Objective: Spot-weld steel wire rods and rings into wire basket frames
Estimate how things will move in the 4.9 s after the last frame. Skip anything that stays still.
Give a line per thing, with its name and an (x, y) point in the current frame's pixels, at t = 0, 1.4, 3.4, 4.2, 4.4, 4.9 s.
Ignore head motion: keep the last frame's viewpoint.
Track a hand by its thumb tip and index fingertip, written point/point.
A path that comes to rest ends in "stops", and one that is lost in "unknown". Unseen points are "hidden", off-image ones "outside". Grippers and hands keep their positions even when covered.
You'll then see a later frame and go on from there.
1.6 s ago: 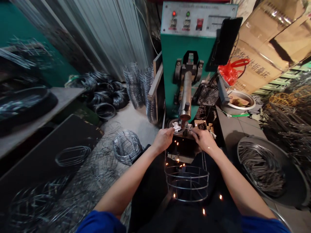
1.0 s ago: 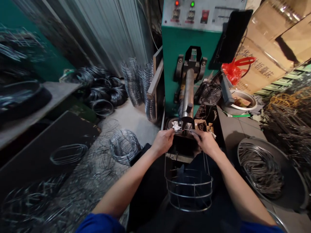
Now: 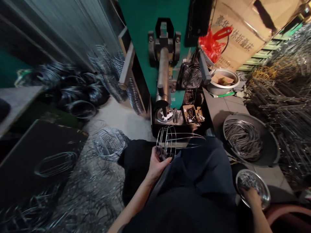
wire basket frame: (176, 142) (156, 130) (157, 161) (159, 143) (162, 144) (162, 143)
left hand: (172, 158)/(163, 151) (155, 145)/(145, 142) (138, 154)/(145, 150) (154, 157)/(146, 154) (157, 159)/(150, 155) (159, 160)/(149, 152)
right hand: (244, 186)/(251, 191) (169, 126)/(164, 127) unknown

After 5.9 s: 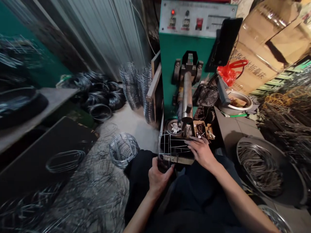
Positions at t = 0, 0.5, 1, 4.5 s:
wire basket frame: (175, 148) (172, 141) (172, 139) hidden
left hand: (172, 165)/(163, 163) (169, 157)/(160, 156) (169, 153)/(160, 151) unknown
right hand: (190, 146)/(184, 144) (184, 139)/(181, 139) (184, 136)/(180, 135) unknown

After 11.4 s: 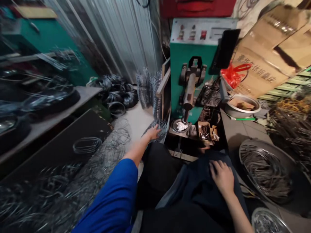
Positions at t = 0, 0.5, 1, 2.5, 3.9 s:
stack of nested wire baskets: (157, 131) (153, 135) (152, 136) (133, 149) (131, 150)
left hand: (159, 139)/(162, 131) (165, 138)/(164, 135) (161, 140)/(159, 137) (138, 157)/(133, 158) (133, 156)/(128, 148)
right hand: (212, 166)/(211, 164) (204, 160)/(205, 160) (206, 159)/(208, 159) (205, 159)/(208, 160) (160, 157)/(159, 156)

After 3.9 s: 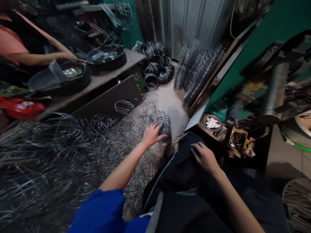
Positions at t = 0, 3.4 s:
stack of nested wire baskets: (160, 126) (167, 125)
left hand: (164, 134)/(161, 125) (158, 114)/(157, 120)
right hand: (193, 149)/(191, 147) (231, 166)/(229, 163)

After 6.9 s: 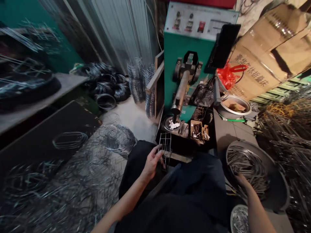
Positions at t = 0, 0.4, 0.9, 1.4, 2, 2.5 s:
wire basket frame: (165, 148) (163, 150) (162, 142) (166, 139) (169, 133) (172, 126)
thin steel wire rod: hidden (253, 168) (238, 145) (188, 140) (177, 132) (177, 129)
left hand: (163, 151)/(162, 145) (157, 149)/(159, 144) (155, 141)/(157, 138) (155, 139)/(155, 133) (164, 134)/(161, 128) (166, 128)/(162, 124)
right hand: (233, 175)/(231, 176) (252, 168)/(255, 170) (241, 139)/(236, 139) (193, 139)/(201, 149) (183, 132)/(191, 139) (185, 127)/(193, 134)

